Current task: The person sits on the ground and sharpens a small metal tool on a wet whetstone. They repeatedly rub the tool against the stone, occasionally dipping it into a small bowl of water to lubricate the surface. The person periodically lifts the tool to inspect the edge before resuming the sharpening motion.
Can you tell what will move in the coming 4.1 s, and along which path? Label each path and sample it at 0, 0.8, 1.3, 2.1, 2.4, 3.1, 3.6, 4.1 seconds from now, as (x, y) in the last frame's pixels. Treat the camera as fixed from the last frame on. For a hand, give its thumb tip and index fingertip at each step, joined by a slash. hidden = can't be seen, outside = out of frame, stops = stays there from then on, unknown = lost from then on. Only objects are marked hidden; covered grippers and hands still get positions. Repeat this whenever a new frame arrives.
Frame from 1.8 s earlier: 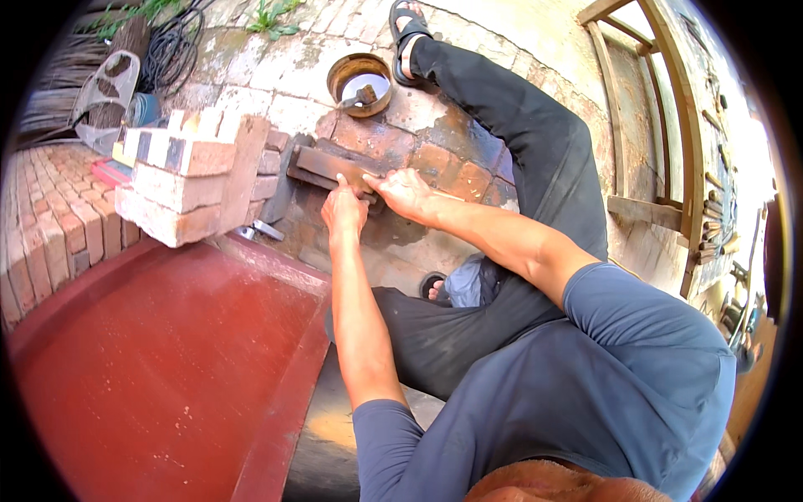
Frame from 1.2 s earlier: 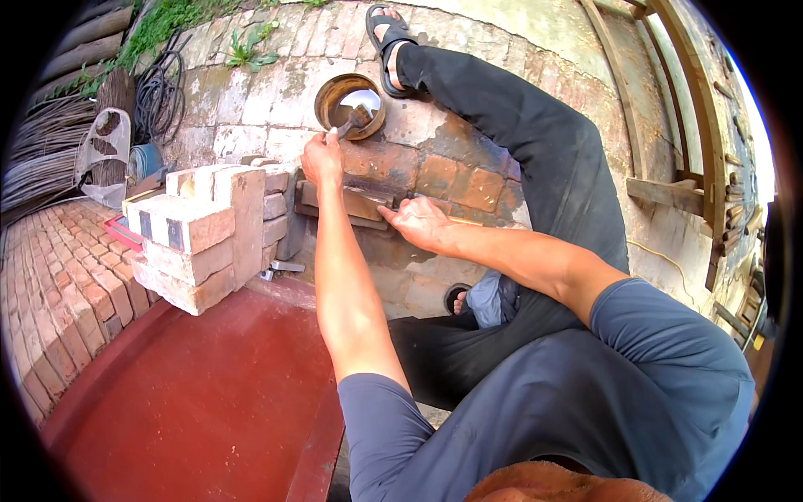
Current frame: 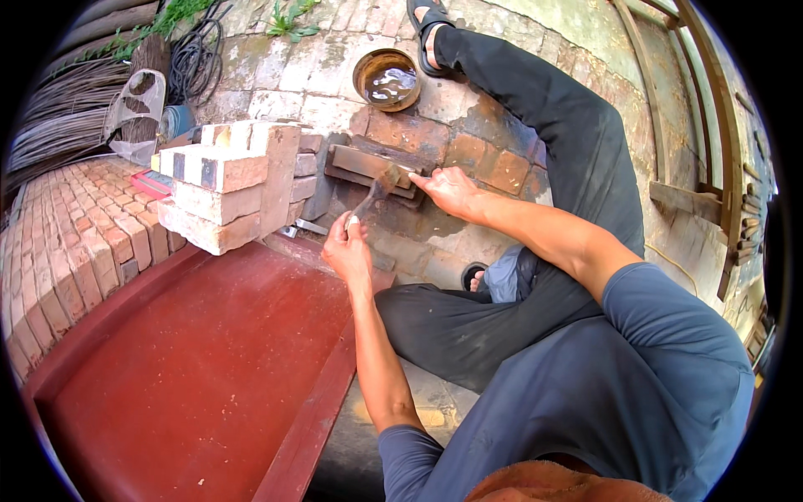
small chisel with wooden handle: (433, 179) (430, 171) (432, 177) (411, 172) (407, 171) (419, 176) hidden hidden
small dark wetting brush: (374, 193) (352, 139) (374, 99) (361, 121) stops
left hand: (351, 218)/(349, 211) (331, 172)/(329, 167) (364, 121)/(360, 121) (385, 201)/(377, 167) (381, 200)/(376, 166) (380, 195)/(378, 167) (419, 209)/(404, 189) (411, 240)/(396, 221)
right hand: (426, 186)/(417, 176) (424, 182)/(406, 169) (437, 185)/(413, 170) (438, 174)/(411, 167) (436, 175)/(410, 167) (451, 182)/(422, 175) (437, 181)/(414, 170) (443, 177)/(416, 168)

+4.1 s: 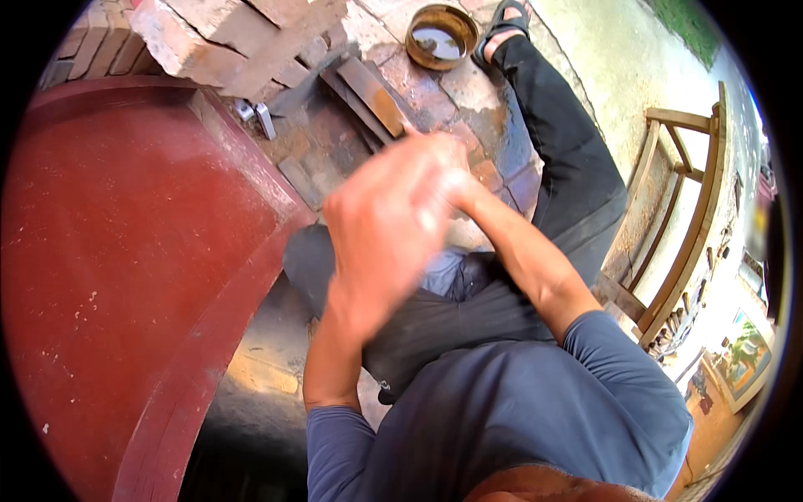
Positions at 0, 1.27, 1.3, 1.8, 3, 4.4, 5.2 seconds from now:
left hand: (448, 183)/(440, 153) (364, 142)/(360, 100) (364, 140)/(359, 98) (363, 137)/(359, 97) (363, 133)/(360, 95) (356, 128)/(360, 97) (360, 126)/(357, 96)

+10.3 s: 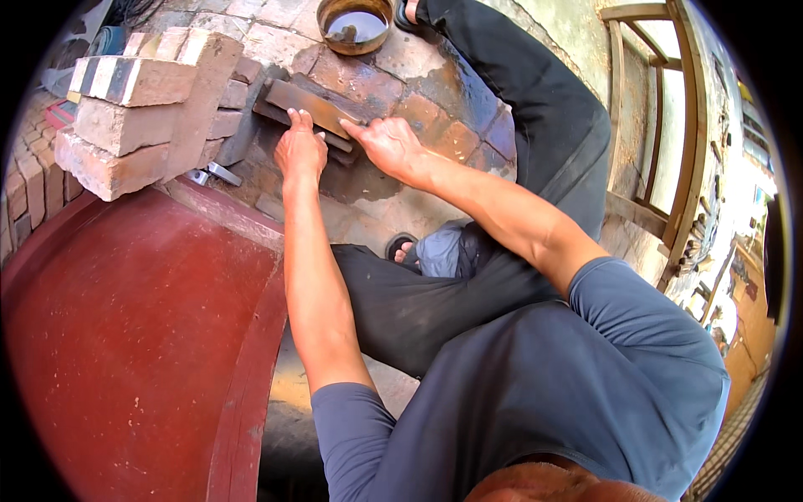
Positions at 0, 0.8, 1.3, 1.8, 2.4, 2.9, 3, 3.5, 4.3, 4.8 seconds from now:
small chisel with wooden handle: (344, 127) (357, 131) (354, 127) (347, 124) (346, 126) (362, 133) (347, 122) (360, 133) (351, 125) (347, 126)

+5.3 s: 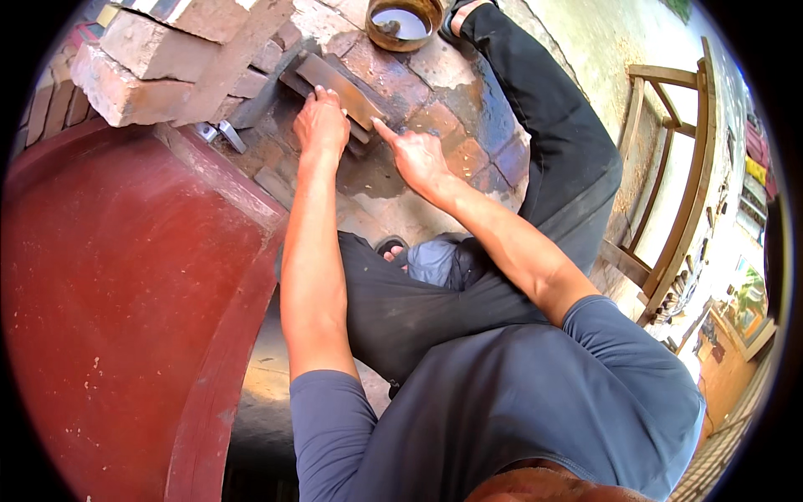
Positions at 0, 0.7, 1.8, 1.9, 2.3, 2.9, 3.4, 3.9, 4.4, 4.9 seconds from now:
small chisel with wooden handle: (375, 123) (370, 115) (482, 304) (488, 312) (523, 335) (516, 331) (524, 336) (510, 314) (500, 316) (470, 293)
left hand: (340, 105)/(329, 90) (336, 104)/(325, 89) (482, 312)/(480, 300) (488, 331)/(488, 319) (514, 330)/(516, 327) (503, 318)/(501, 317) unknown
right hand: (394, 140)/(379, 119) (397, 137)/(377, 112) (490, 304)/(461, 302) (495, 302)/(471, 289) (538, 350)/(527, 331) (532, 346)/(523, 337) (533, 341)/(524, 330) (534, 328)/(521, 314) (514, 297)/(500, 292) (480, 270)/(461, 269)

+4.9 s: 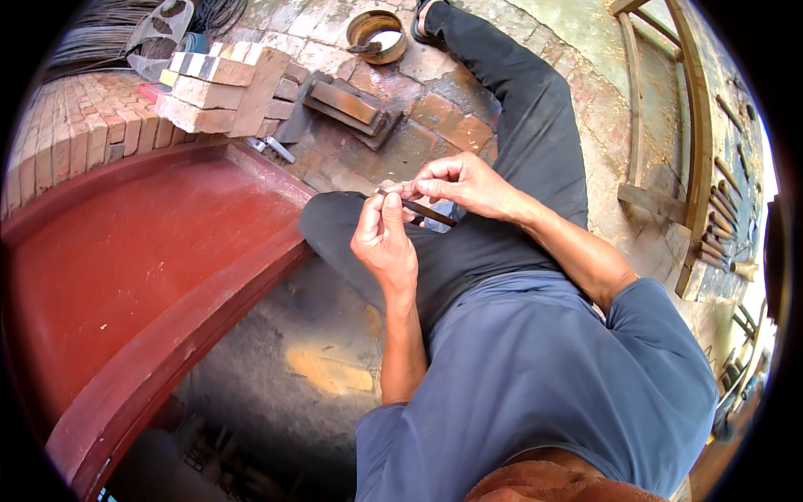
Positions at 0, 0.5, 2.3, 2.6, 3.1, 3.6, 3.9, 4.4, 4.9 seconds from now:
small chisel with wooden handle: (418, 208) (412, 206) (422, 206) (434, 198) (423, 165) (425, 191) (418, 189) (404, 167) (398, 150)
left hand: (392, 195)/(398, 189) (403, 202)/(397, 196) (414, 211)/(408, 199) (440, 215)/(435, 204) (473, 225)/(468, 212) (410, 187)/(402, 175) (376, 144)/(372, 135) (376, 132)/(371, 125) (368, 125)/(365, 118)
right hand: (419, 186)/(413, 194) (422, 220)/(408, 208) (419, 221)/(407, 201) (416, 208)/(417, 190) (415, 177)/(426, 161) (420, 208)/(417, 189) (412, 172)/(401, 193) (400, 146)/(392, 174) (387, 131)/(388, 150)

